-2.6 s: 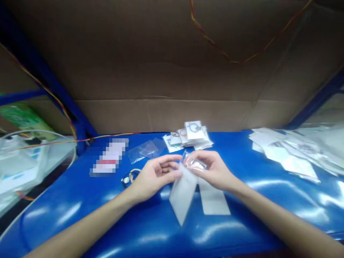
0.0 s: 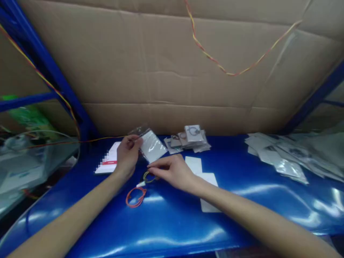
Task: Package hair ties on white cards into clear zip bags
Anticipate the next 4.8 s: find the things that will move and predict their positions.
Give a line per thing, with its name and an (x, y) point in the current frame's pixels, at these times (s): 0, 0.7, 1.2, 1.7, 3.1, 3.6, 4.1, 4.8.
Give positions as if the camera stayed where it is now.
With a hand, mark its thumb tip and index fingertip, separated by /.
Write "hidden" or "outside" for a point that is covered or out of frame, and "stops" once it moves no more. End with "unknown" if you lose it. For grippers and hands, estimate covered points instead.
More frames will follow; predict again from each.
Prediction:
clear zip bag with white card: (151, 145) (150, 146) (168, 163) (181, 187) (178, 195) (175, 192) stops
black hair tie with white charm: (141, 182) (139, 179) (197, 147) (193, 149) (186, 158) (185, 158) (184, 160) (182, 162)
yellow hair tie with red charm: (150, 177) (152, 189) stops
left hand: (144, 140)/(139, 139) (143, 139)/(137, 138) (164, 151)/(158, 148) (181, 171)/(179, 168) (183, 174)/(177, 173) (181, 168)/(172, 167) (181, 168)/(173, 168) (182, 171)/(176, 168)
right hand: (149, 171)/(146, 171) (145, 173)/(144, 173) (196, 137)/(196, 143) (187, 150)/(188, 154) (182, 165)/(184, 170) (188, 166)/(181, 164) (181, 172)/(181, 172) (180, 181)/(185, 181)

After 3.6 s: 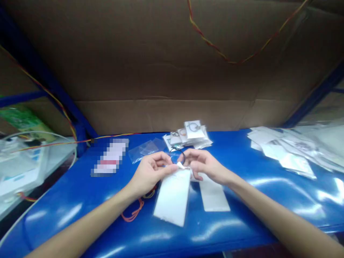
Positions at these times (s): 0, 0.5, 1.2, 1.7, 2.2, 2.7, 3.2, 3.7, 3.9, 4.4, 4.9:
clear zip bag with white card: (173, 196) (175, 195) (174, 196) (172, 197) (174, 196) (172, 195) (171, 202) (165, 205) (170, 206) (176, 189) (175, 179)
black hair tie with white charm: (182, 159) (182, 161) (179, 163) (178, 165) (177, 170) (176, 177) (176, 180) (169, 187) (172, 198) (175, 180) (176, 170)
left hand: (180, 168)/(170, 168) (179, 168)/(171, 168) (180, 172)/(174, 168) (178, 169)/(171, 166) (178, 169)/(171, 165) (178, 169)/(172, 167) (178, 170)/(171, 167) (177, 163)/(171, 168) (180, 167)/(173, 170) (175, 159)/(170, 163) (172, 158)/(158, 150)
right hand: (187, 166)/(179, 164) (179, 173)/(179, 173) (178, 183)/(184, 183) (181, 186)/(184, 173) (179, 187)/(181, 180) (180, 183)/(176, 169) (183, 184)/(178, 173) (177, 211)/(166, 190) (177, 209)/(175, 201) (180, 172)/(182, 168) (184, 159)/(187, 139)

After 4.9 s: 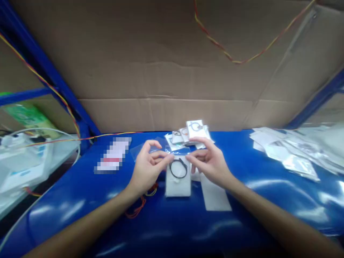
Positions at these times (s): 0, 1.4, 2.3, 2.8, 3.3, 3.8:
clear zip bag with white card: (178, 176) (179, 170) (177, 171) (170, 156) (171, 138) (174, 134)
black hair tie with white charm: (178, 168) (179, 165) (176, 163) (168, 149) (170, 134) (174, 130)
left hand: (175, 156)/(161, 148) (176, 157)/(176, 159) (175, 154)/(169, 158) (163, 143)/(158, 148) (170, 151)/(170, 157) (172, 141)/(171, 138)
right hand: (187, 158)/(189, 138) (184, 158)/(183, 161) (183, 158)/(184, 166) (179, 169)/(185, 177) (185, 154)/(188, 167) (189, 153)/(191, 167)

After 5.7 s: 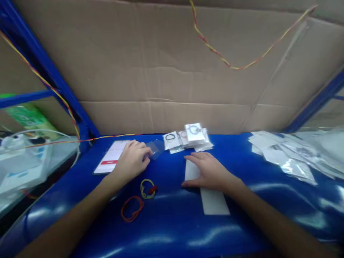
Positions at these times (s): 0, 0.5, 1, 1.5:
empty clear zip bag: (151, 150) (147, 145) (163, 150) (166, 147)
left hand: (147, 156)/(151, 158) (134, 143)/(138, 147) (154, 150)/(145, 156) (159, 152)/(151, 161)
right hand: (183, 187)/(185, 157) (181, 171)/(180, 154) (175, 187)/(166, 162) (177, 174)/(171, 165)

